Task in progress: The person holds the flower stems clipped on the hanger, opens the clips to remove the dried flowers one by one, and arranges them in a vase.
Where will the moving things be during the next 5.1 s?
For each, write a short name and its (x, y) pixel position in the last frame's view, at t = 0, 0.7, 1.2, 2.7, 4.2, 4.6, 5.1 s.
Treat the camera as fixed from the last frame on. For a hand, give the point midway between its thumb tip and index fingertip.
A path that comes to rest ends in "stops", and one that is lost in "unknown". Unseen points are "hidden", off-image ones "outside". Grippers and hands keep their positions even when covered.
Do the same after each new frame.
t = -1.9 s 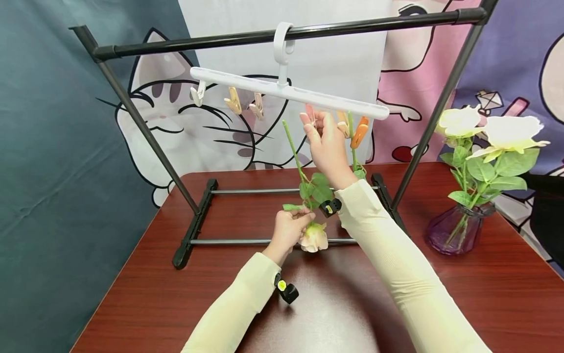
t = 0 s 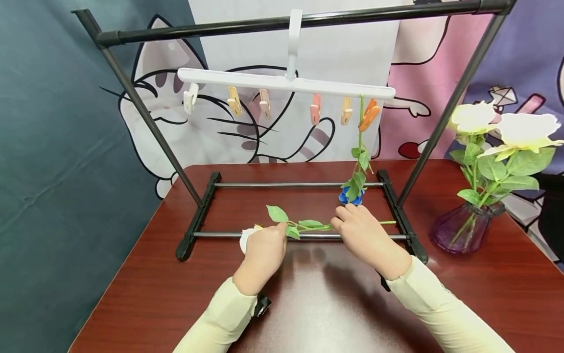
pale peach rose with leafy stem: (305, 227) (343, 200) (397, 176) (502, 163) (493, 172) (493, 175) (488, 186)
left hand: (280, 236) (292, 219) (297, 214) (312, 208) (322, 190) (322, 180) (327, 170)
right hand: (340, 227) (397, 203) (448, 185) (494, 195) (485, 210) (480, 211) (492, 210)

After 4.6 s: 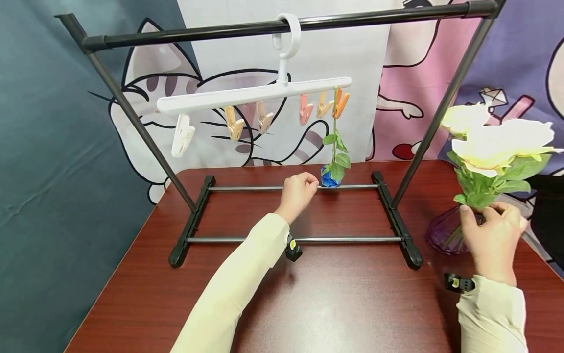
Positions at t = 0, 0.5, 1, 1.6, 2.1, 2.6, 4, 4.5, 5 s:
pale peach rose with leafy stem: (485, 176) (480, 188) (496, 205) (499, 205) (522, 211) stops
blue rose with leafy stem: (335, 153) (335, 153) (335, 153) (340, 154) (341, 154) (343, 154) (339, 168) (340, 176) (338, 177)
white clip hanger: (280, 90) (280, 90) (280, 90) (280, 90) (280, 90) (280, 90) (271, 88) (269, 83) (273, 86)
orange clothespin: (340, 104) (340, 104) (340, 104) (340, 104) (340, 104) (340, 104) (340, 104) (348, 127) (347, 125)
left hand: (316, 183) (321, 173) (327, 161) (332, 149) (339, 150) (342, 152) (340, 172) (339, 178) (337, 181)
right hand: (473, 212) (484, 211) (495, 208) (491, 219) (478, 235) (444, 224) (368, 138) (342, 127) (342, 125)

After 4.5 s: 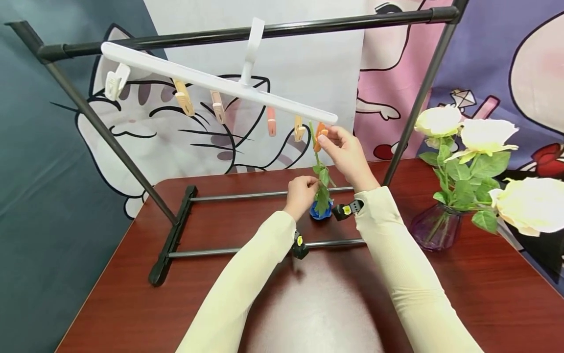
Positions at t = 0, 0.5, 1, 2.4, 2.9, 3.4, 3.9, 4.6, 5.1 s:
blue rose with leafy stem: (322, 180) (320, 182) (321, 184) (314, 185) (317, 193) (313, 199) (312, 205) (316, 206) (322, 212)
white clip hanger: (241, 90) (246, 93) (243, 91) (260, 95) stops
orange clothespin: (320, 136) (319, 134) (320, 135) (326, 95) stops
left hand: (321, 182) (319, 186) (320, 186) (308, 191) (304, 199) (301, 204) (300, 210) (306, 216) (316, 221)
right hand: (320, 132) (320, 130) (320, 130) (332, 140) (338, 154) (362, 158) (346, 192) (333, 214) (340, 222)

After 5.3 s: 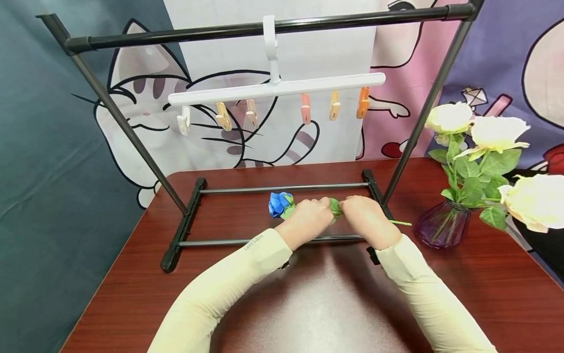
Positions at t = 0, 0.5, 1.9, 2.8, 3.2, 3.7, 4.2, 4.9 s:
blue rose with leafy stem: (332, 208) (338, 202) (470, 128) (513, 139) (509, 132) (492, 151) (468, 159) hidden
left hand: (326, 217) (335, 215) (312, 216) stops
right hand: (350, 216) (359, 210) (467, 161) (499, 147) (486, 161) (474, 188) (466, 199) unknown

